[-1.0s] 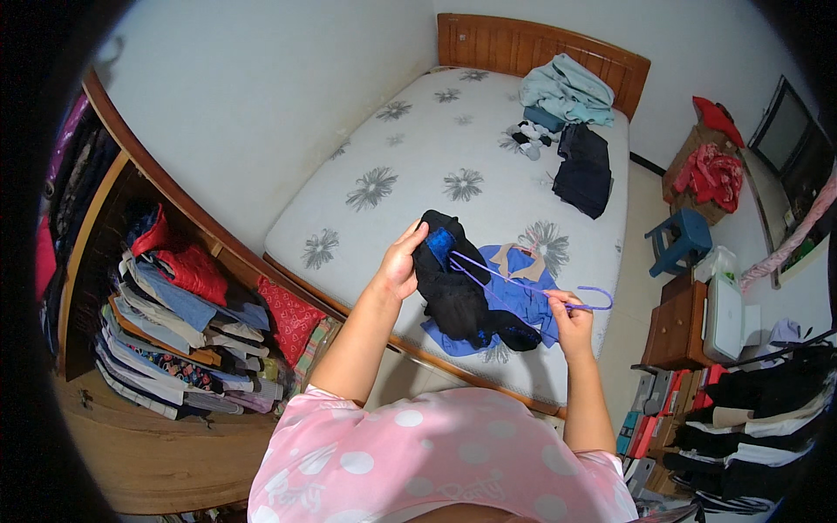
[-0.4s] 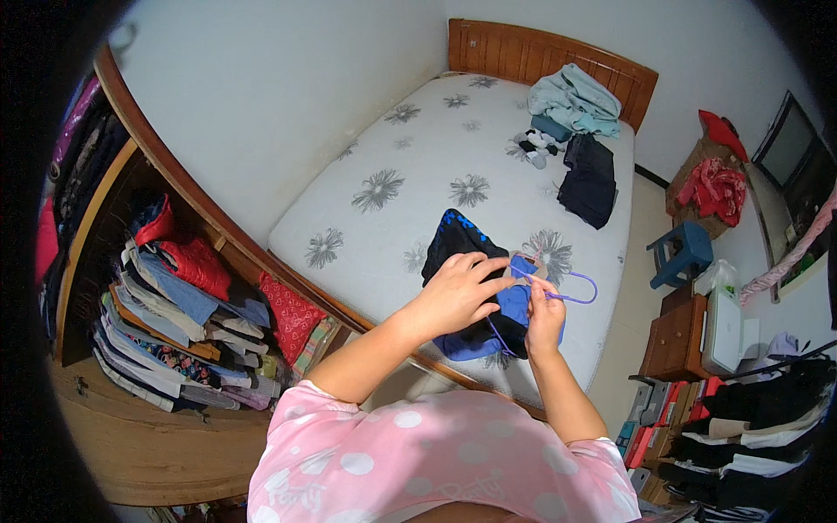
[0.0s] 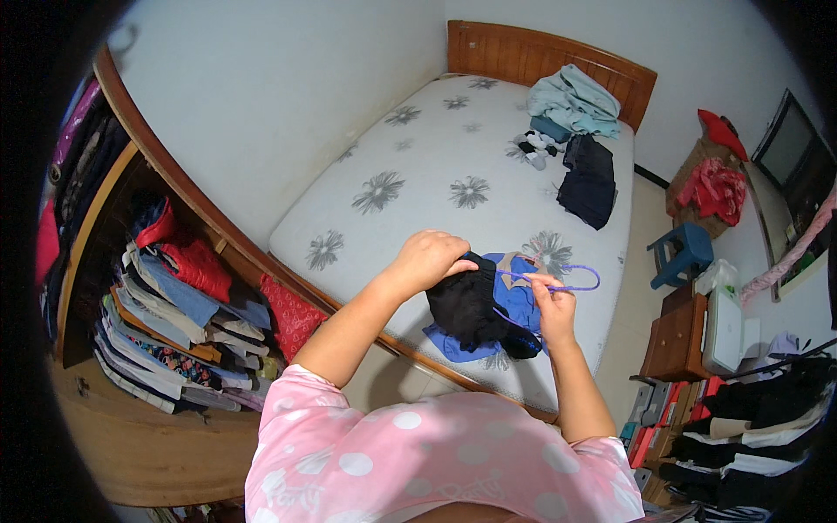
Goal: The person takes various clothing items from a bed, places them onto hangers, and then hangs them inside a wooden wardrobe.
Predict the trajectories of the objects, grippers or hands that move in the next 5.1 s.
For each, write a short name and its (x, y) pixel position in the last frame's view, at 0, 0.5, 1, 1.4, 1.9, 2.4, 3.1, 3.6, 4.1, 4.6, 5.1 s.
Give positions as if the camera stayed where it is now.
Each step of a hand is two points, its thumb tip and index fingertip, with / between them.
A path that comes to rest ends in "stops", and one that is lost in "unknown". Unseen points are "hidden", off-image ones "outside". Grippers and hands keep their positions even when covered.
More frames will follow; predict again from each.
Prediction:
black shorts with blue trim: (464, 303) (472, 299) (452, 284) (452, 276) (470, 294) (446, 300) (434, 320) (439, 323) (461, 318) (509, 331) (502, 321)
purple wire hanger: (536, 284) (539, 243) (507, 196) (474, 172) (464, 219) (460, 225) (447, 227) (476, 223) (509, 231) (564, 272) (522, 266)
left hand: (471, 269)/(461, 253) (486, 255)/(481, 243) (457, 213)/(456, 201) (428, 197)/(429, 187) (419, 230)/(417, 227) (412, 235)/(410, 227) (413, 246)/(414, 236) (393, 244)/(391, 232) (415, 256)/(422, 252) (449, 332)/(451, 333) (455, 321)/(447, 322)
right hand: (536, 282)/(527, 280) (529, 254)/(541, 241) (489, 278)/(488, 262) (497, 294)/(501, 289) (581, 266)/(576, 251) (547, 272)/(539, 246) (507, 270)/(513, 260) (527, 265)/(540, 263) (561, 301)/(577, 313) (592, 314)/(600, 325) (555, 294)/(560, 303)

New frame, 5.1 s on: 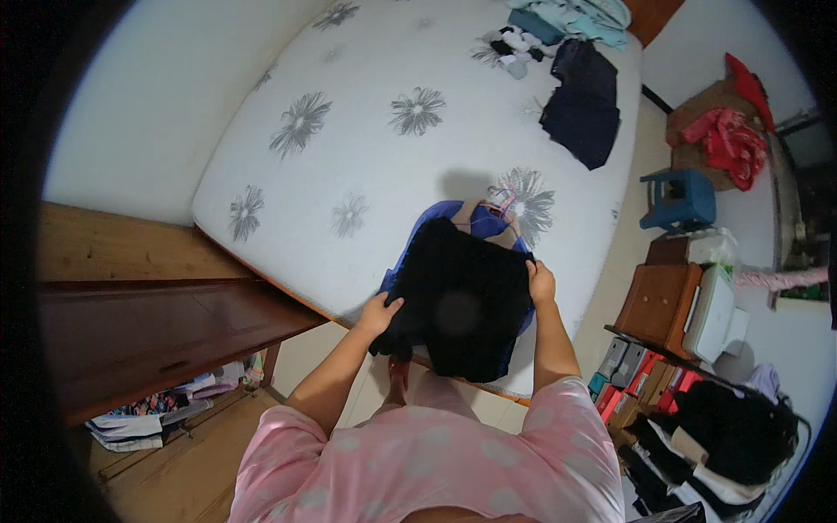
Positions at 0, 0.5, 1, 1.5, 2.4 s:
black shorts with blue trim: (458, 298) (457, 293) (448, 287) (405, 312) (288, 477)
purple wire hanger: (487, 220) (488, 222) (461, 209) (376, 234) (182, 442)
blue shirt with beige collar on a pink hanger: (442, 217) (442, 217) (459, 216) (381, 224) (202, 384)
left hand: (399, 303)/(392, 298) (407, 295)/(402, 290) (395, 296)/(394, 295) (356, 324)/(366, 321) (265, 483)/(247, 469)
right hand: (527, 262)/(533, 270) (521, 252)/(527, 256) (496, 244)/(506, 249) (459, 273)/(475, 266) (249, 455)/(259, 445)

